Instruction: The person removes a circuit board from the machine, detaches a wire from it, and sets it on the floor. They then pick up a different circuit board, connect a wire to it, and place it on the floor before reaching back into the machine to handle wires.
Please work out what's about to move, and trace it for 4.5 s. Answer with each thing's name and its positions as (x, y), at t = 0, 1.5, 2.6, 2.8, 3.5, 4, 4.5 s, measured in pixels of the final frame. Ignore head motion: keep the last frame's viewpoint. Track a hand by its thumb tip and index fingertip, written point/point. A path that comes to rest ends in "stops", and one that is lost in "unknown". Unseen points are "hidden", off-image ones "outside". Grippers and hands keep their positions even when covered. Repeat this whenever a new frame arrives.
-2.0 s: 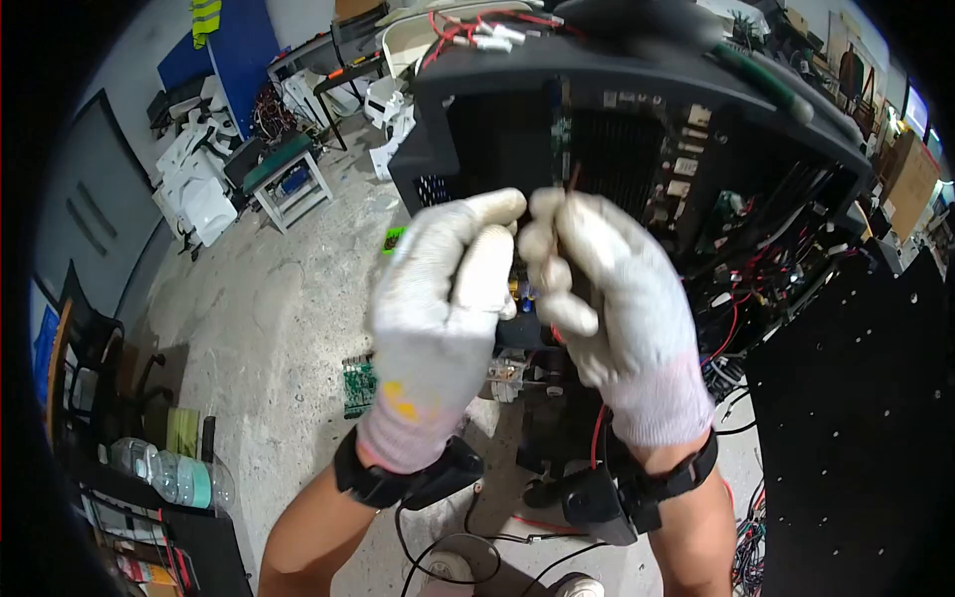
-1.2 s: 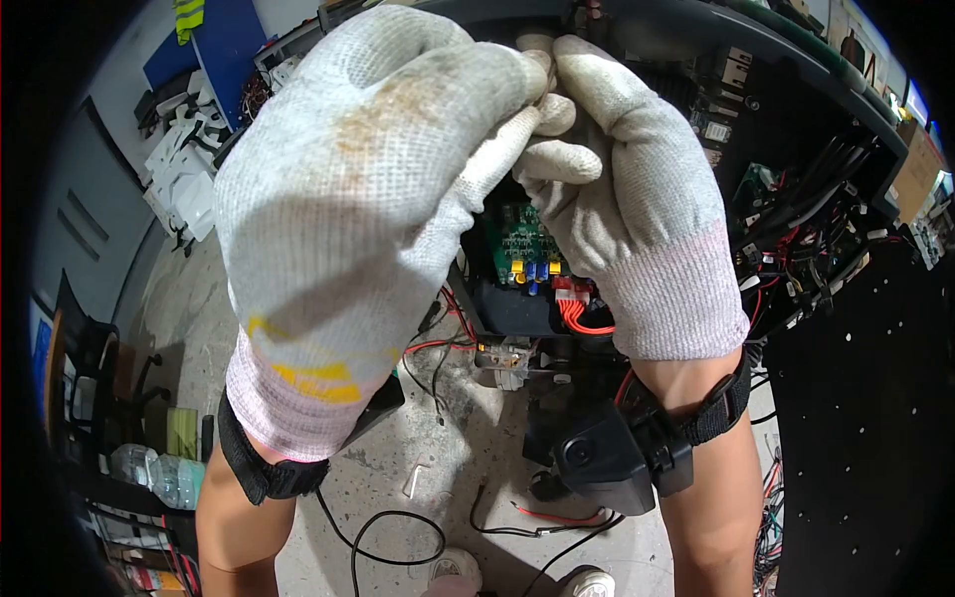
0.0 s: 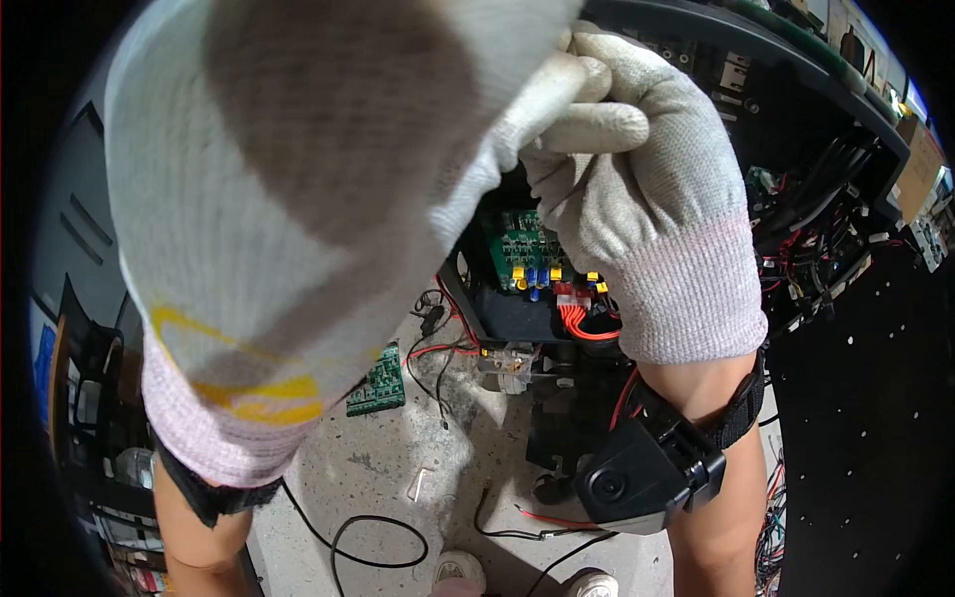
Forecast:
copper-colored hex key: hidden (613, 71) (571, 68) (564, 68) (602, 84) (586, 82) (569, 80)
left hand: (591, 106)/(603, 68) (607, 29)/(656, 100) (634, 24)/(578, 131) (566, 101)/(559, 74) (581, 116)/(535, 87) (591, 79)/(566, 122) (575, 138)/(543, 94)
right hand: (599, 33)/(555, 22) (597, 55)/(571, 69) (607, 32)/(582, 48) (583, 50)/(565, 78) (610, 58)/(595, 64) (593, 56)/(552, 61) (619, 42)/(587, 59)

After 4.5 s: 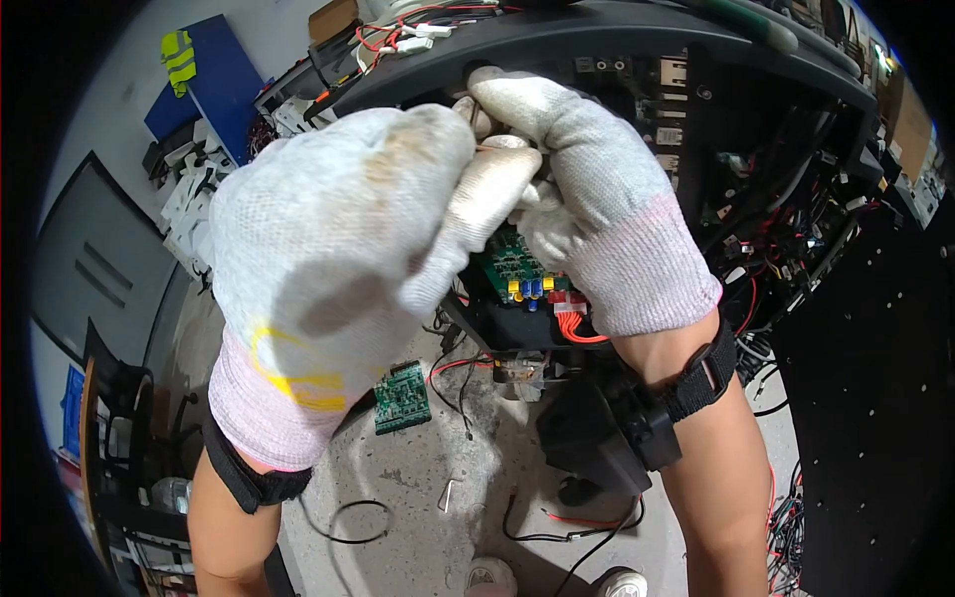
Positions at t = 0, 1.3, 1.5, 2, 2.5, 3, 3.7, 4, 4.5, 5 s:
copper-colored hex key: (475, 119) (462, 130) (462, 122) (473, 113) (477, 144) (464, 115) (458, 90) (445, 118) (451, 127) (450, 96)
left hand: (488, 172)/(452, 139) (476, 165)/(438, 157) (448, 193)/(439, 139) (477, 147)/(418, 144) (479, 95)/(502, 162) (487, 153)/(437, 127) (456, 107)/(440, 175) (475, 150)/(422, 158) (403, 104)/(446, 169) (457, 112)/(446, 170)
right hand: (519, 67)/(489, 94) (467, 77)/(459, 107) (478, 82)/(465, 118) (476, 75)/(466, 109) (481, 67)/(474, 96) (483, 94)/(464, 114) (486, 69)/(461, 102) (462, 78)/(437, 99) (463, 76)/(447, 100) (472, 77)/(442, 106)

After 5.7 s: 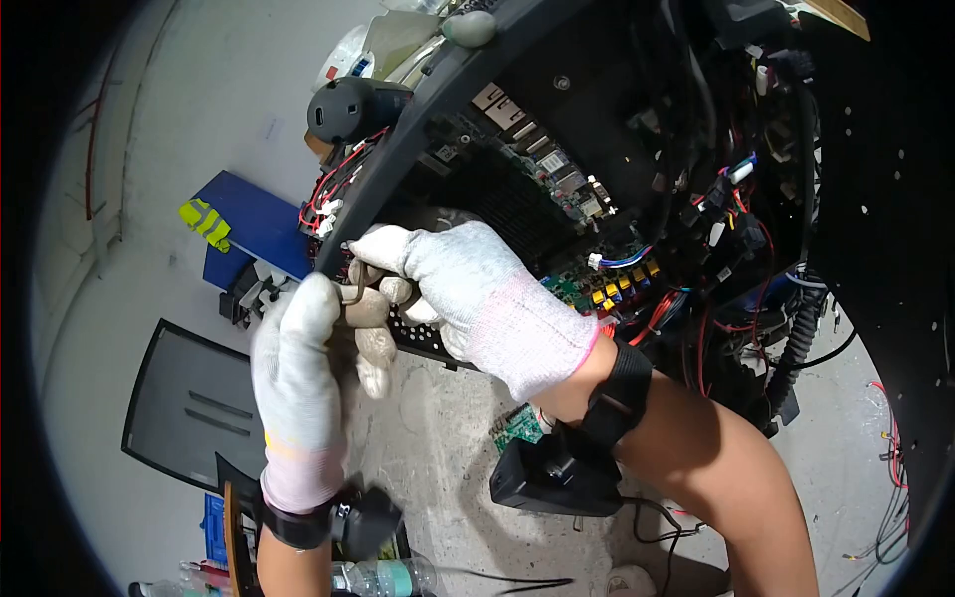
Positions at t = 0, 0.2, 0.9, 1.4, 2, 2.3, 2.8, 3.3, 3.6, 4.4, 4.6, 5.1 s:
copper-colored hex key: (361, 281) (370, 285) (351, 280) (382, 290) (355, 271) (365, 286) (389, 292) (378, 288) (361, 267) (369, 282) (377, 277) (382, 283)
left hand: (333, 285)/(372, 306) (358, 309)/(350, 304) (376, 301)/(357, 298) (358, 294)/(385, 306) (362, 297)/(359, 315) (402, 310)/(367, 312) (352, 301)/(406, 321) (357, 314)/(355, 309) (343, 290)/(402, 276) (386, 306)/(355, 288) (348, 279)/(401, 300) (384, 316)/(373, 308)
right hand: (365, 245)/(370, 274) (367, 252)/(366, 272) (358, 240)/(354, 260) (379, 252)/(374, 273) (364, 250)/(363, 278) (357, 242)/(354, 264) (372, 243)/(374, 271) (368, 241)/(370, 268) (376, 244)/(388, 274) (363, 242)/(365, 267) (374, 238)/(374, 263) (367, 246)/(375, 277)

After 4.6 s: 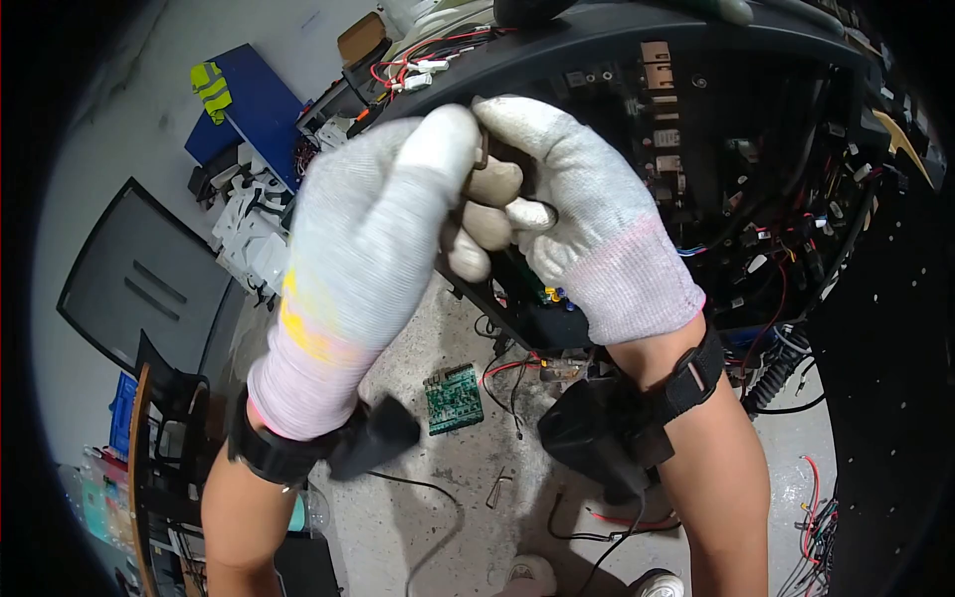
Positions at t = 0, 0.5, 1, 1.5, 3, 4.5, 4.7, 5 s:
copper-colored hex key: (485, 148) (478, 159) (466, 156) (531, 264) hidden hidden hidden hidden
left hand: (484, 123)/(500, 184) (464, 196)/(452, 182) (488, 179)/(452, 198) (497, 250)/(524, 265) (466, 185)/(490, 208) (446, 191)/(452, 188) (471, 196)/(429, 203) (466, 205)/(437, 209)
right hand: (490, 110)/(475, 135) (480, 113)/(468, 150) (476, 115)/(469, 142) (492, 182)/(478, 181) (490, 199)/(470, 149) (480, 101)/(465, 133) (467, 125)/(461, 154) (464, 118)/(457, 147)

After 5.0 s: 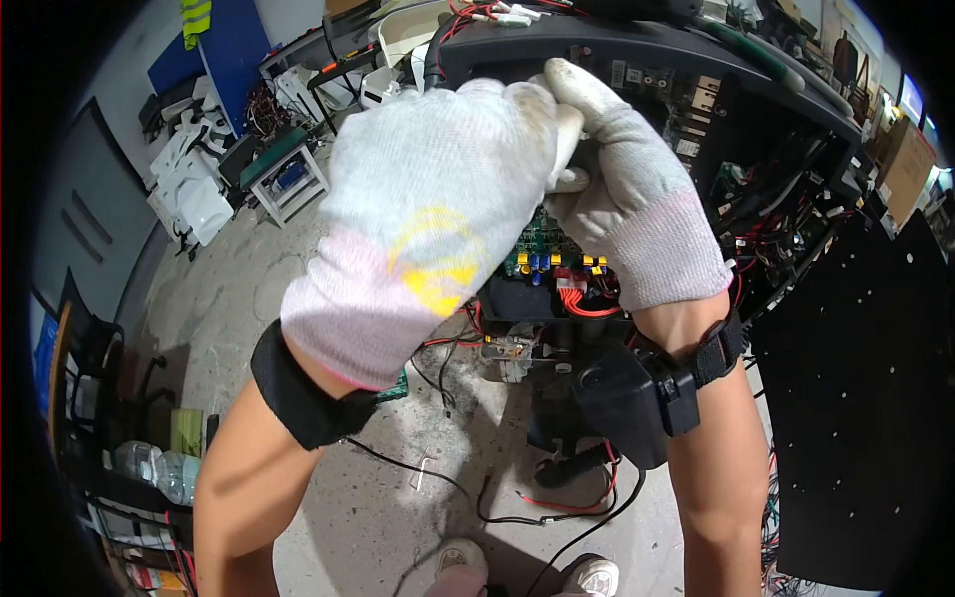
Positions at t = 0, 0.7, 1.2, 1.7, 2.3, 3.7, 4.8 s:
copper-colored hex key: hidden hidden hidden hidden (561, 152) (695, 113) (712, 113)
circuit board with black heatsink: (639, 122) (639, 122) (639, 122) (639, 122) (639, 122) (627, 138) (605, 137)
left hand: (535, 143)/(504, 139) (558, 83)/(607, 114) (568, 90)/(562, 121) (578, 131)/(545, 134) (526, 147)/(553, 170) (598, 142)/(561, 107) (572, 149)/(531, 106)
right hand: (555, 68)/(536, 90) (602, 89)/(551, 91) (572, 74)/(541, 88) (577, 74)/(562, 91) (562, 125)/(547, 144) (686, 132)/(672, 132) (689, 141)/(674, 131)

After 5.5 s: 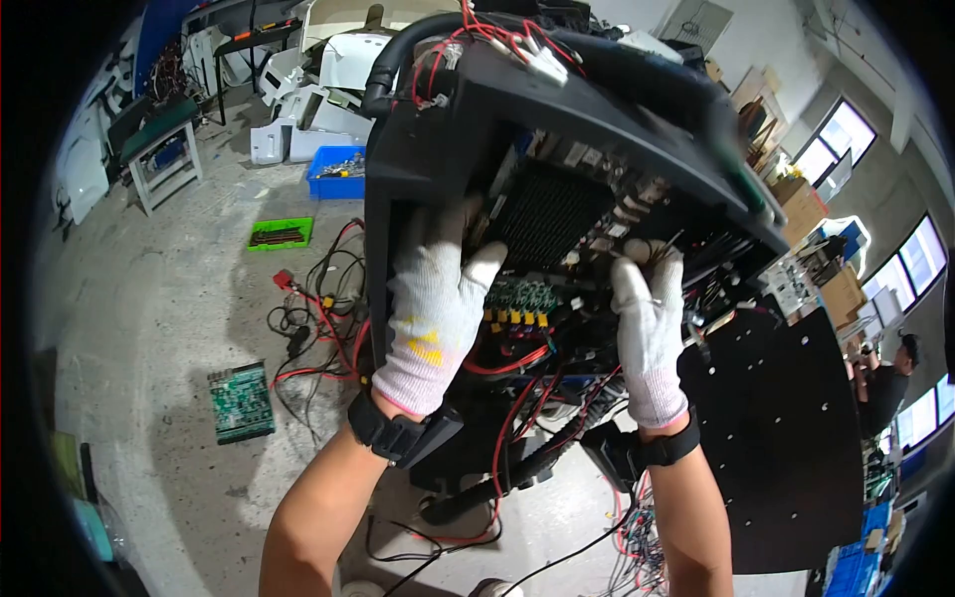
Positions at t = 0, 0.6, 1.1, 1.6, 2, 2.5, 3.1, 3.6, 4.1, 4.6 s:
copper-colored hex key: (667, 246) (630, 260) (648, 302) (567, 488) (532, 543) (524, 538) hidden hidden hidden (526, 533)
circuit board with black heatsink: (564, 206) (550, 218) (559, 236) (479, 455) (443, 518) (443, 516) (453, 517) (468, 529) (468, 526) (453, 536)
left hand: (494, 251)/(471, 212) (480, 255)/(451, 208) (498, 291)/(459, 229) (437, 508)/(415, 451) (380, 461)/(397, 459) (383, 475)/(399, 475) (393, 490)/(399, 480) (395, 514)/(412, 504) (405, 525)/(413, 504) (408, 529)/(416, 523)
right hand: (621, 262)/(629, 245) (583, 246)/(592, 214) (596, 281)/(603, 253) (518, 489)/(519, 469) (493, 540)/(490, 523) (489, 535)/(489, 521) (502, 532)/(505, 518) (526, 537)/(529, 525) (519, 536)/(524, 522) (483, 543)/(482, 521)

